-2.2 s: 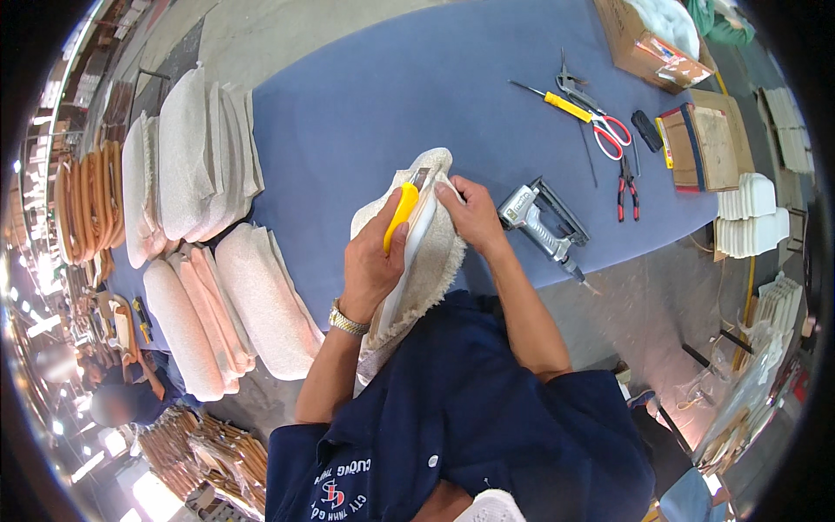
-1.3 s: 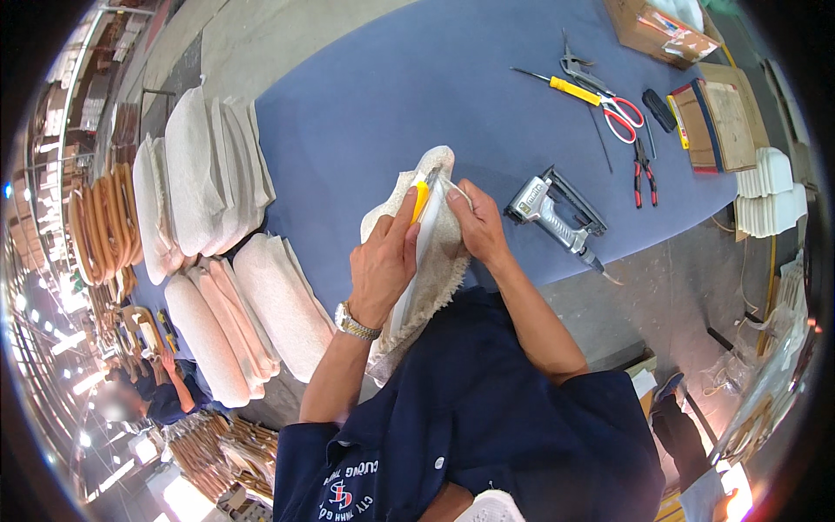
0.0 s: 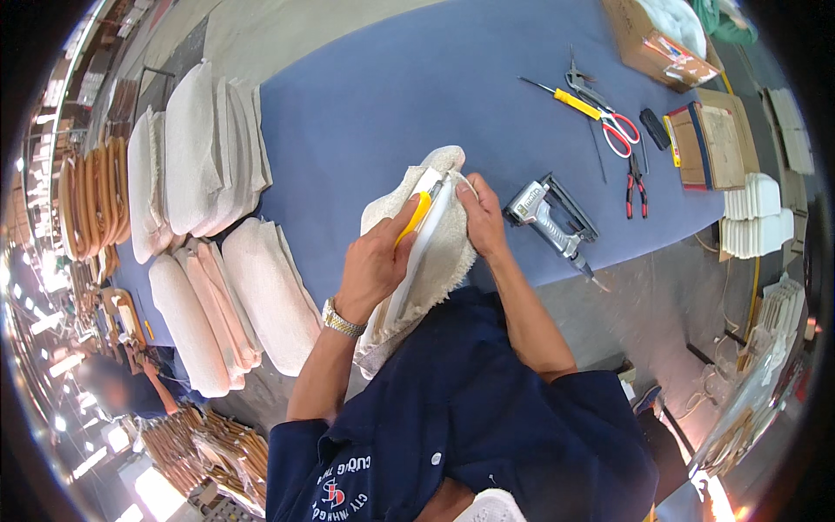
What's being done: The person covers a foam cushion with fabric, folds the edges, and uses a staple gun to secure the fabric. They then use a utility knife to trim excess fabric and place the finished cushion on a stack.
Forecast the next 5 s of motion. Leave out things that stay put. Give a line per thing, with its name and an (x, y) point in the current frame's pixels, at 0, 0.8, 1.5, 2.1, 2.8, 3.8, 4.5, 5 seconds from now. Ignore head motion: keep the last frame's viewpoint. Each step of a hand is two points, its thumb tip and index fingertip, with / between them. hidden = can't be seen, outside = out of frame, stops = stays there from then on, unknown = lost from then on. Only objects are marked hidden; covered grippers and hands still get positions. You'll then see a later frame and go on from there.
beige fabric-covered cushion: (415, 258) (419, 259) (422, 260) (423, 258) (421, 273) (421, 273) (391, 246) (404, 233)
yellow utility knife: (417, 213) (410, 213) (421, 214) (413, 211) (338, 173) (582, 180) stops
left hand: (410, 238)/(413, 199) (409, 228)/(398, 192) (420, 231)/(410, 194) (412, 230)/(402, 193) (374, 203)/(356, 162) (346, 282)/(335, 282) (372, 301)/(340, 282) (415, 270)/(373, 243)
right hand: (457, 184)/(459, 197) (459, 184)/(466, 196) (465, 183)/(479, 174) (474, 181)/(476, 188) (589, 366)/(581, 363) (575, 137)/(575, 136) (438, 65)/(429, 67) (445, 81)/(434, 97)

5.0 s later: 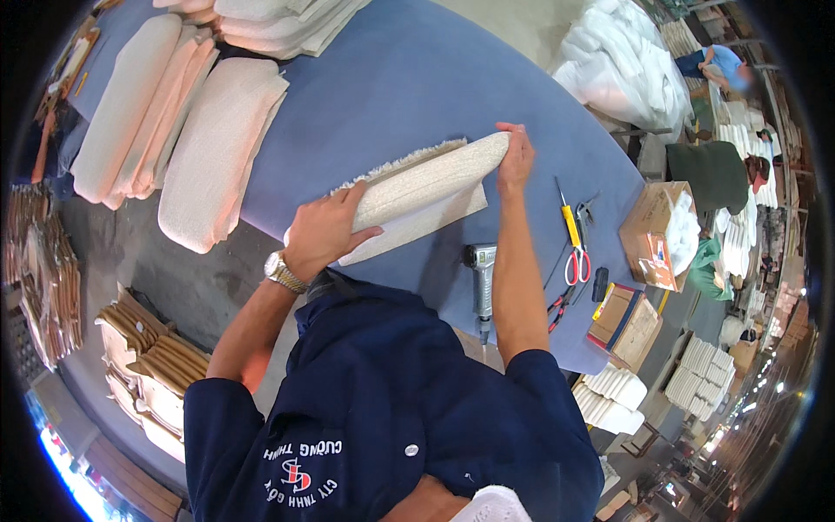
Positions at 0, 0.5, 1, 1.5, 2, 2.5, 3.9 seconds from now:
beige fabric-covered cushion: (407, 196) (387, 193) (356, 165) (354, 170) (353, 157) (313, 147) (373, 180)
left hand: (380, 231)/(366, 180) (466, 182)/(464, 141) (314, 185)/(314, 188) (318, 177)/(323, 175) (308, 193)/(330, 192) (315, 217)/(297, 190) (355, 232)/(366, 233)
right hand: (520, 128)/(498, 128) (523, 123)/(500, 121) (472, 114)/(472, 106) (387, 218)/(375, 248) (333, 174)/(342, 199) (317, 197)/(320, 199) (389, 214)/(396, 216)

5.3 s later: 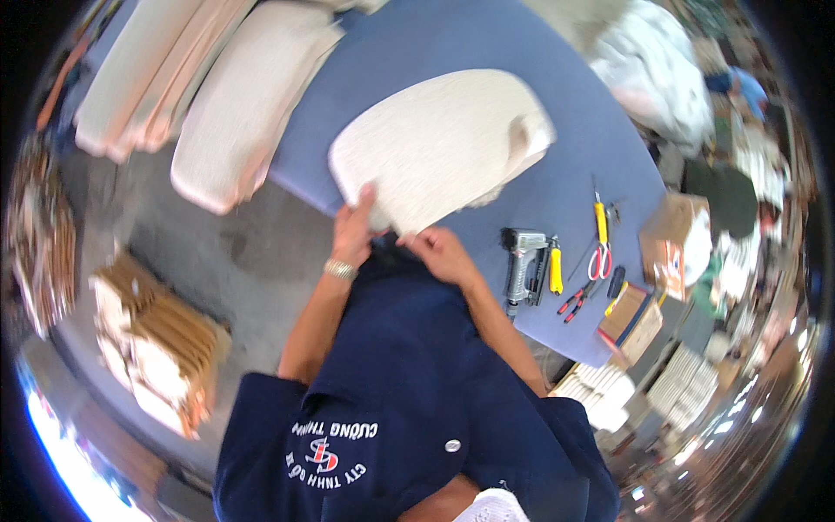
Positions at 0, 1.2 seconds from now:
beige fabric-covered cushion: (437, 146) (430, 163)
left hand: (369, 186)/(378, 194) (464, 177)/(483, 150)
right hand: (411, 237)/(408, 245) (482, 185)/(477, 186)

